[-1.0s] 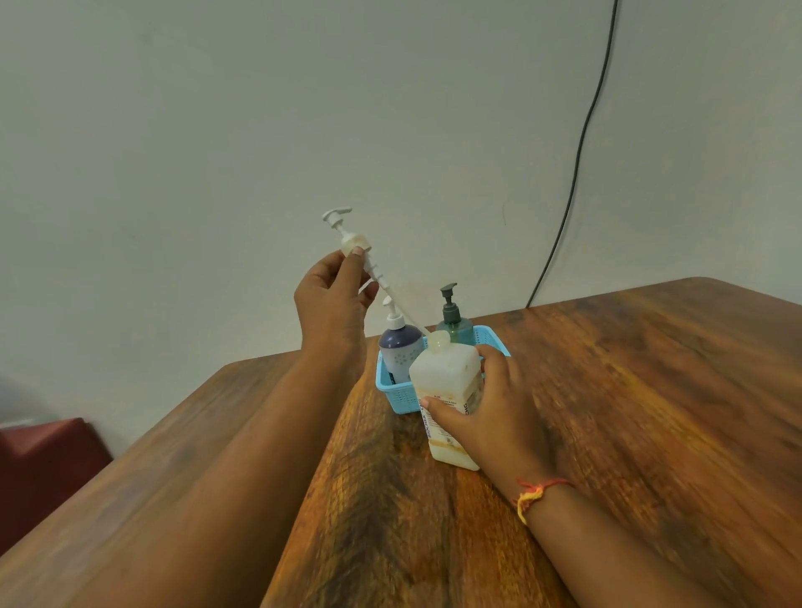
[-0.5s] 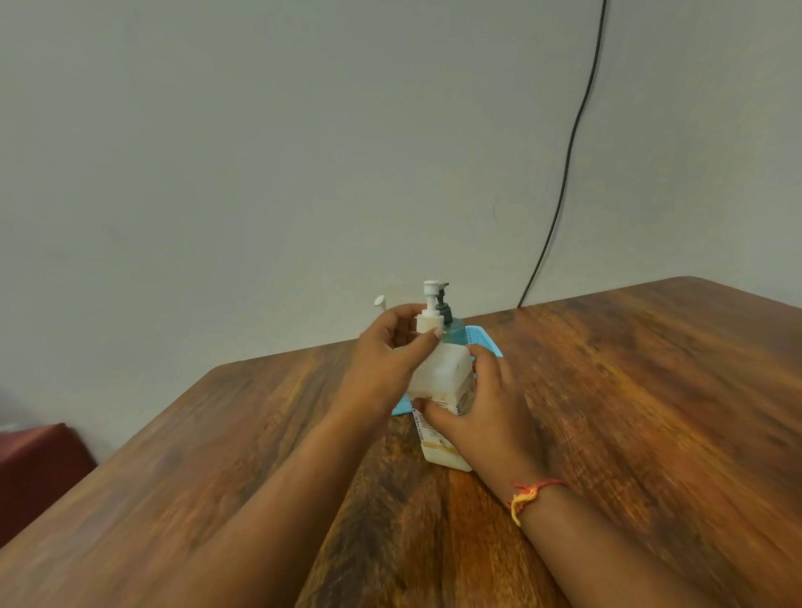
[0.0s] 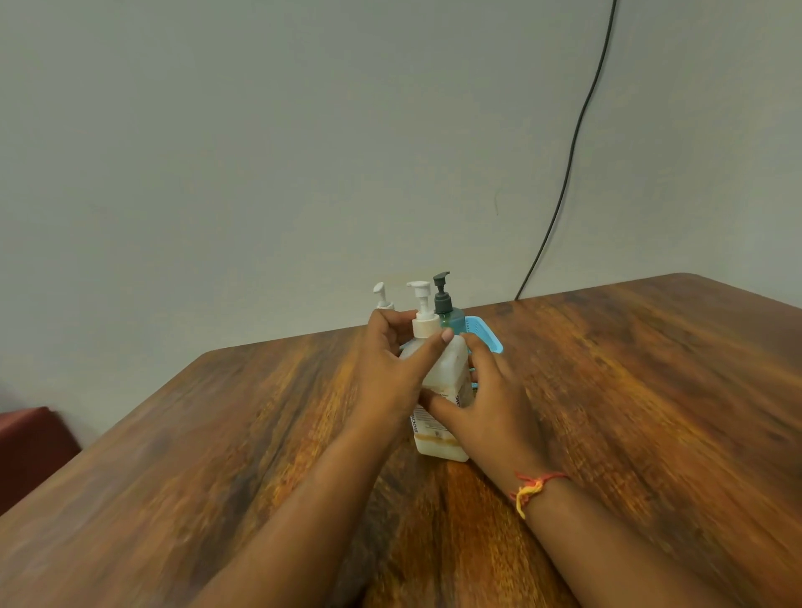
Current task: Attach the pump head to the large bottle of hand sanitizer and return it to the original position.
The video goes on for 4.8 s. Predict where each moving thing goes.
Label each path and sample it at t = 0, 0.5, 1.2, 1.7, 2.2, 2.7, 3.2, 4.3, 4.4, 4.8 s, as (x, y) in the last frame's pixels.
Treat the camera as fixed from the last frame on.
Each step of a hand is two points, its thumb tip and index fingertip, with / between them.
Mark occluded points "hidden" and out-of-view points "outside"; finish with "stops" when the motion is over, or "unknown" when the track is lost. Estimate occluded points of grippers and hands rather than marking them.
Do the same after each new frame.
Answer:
white pump head with tube: (425, 318) (412, 324) (409, 324) (417, 321) (418, 321) (413, 322) (413, 325) (471, 285) (495, 276) (626, 231)
large translucent hand sanitizer bottle: (439, 396) (431, 400) (427, 402) (430, 400) (431, 401) (427, 402) (426, 402) (472, 369) (494, 359) (637, 295)
left hand: (445, 328)/(421, 318) (438, 328)/(402, 328) (431, 322)/(422, 304) (408, 325)/(425, 314) (411, 332)/(412, 307) (423, 334)/(402, 308) (433, 332)/(417, 330) (446, 340)/(446, 334) (475, 330)/(477, 325) (619, 295)/(612, 277)
right hand: (417, 391)/(462, 328) (409, 395)/(450, 329) (408, 398)/(441, 332) (411, 395)/(442, 334) (414, 396)/(441, 335) (411, 399)/(437, 340) (414, 401)/(437, 336) (457, 350)/(490, 313) (483, 334)/(515, 303) (626, 286)/(651, 250)

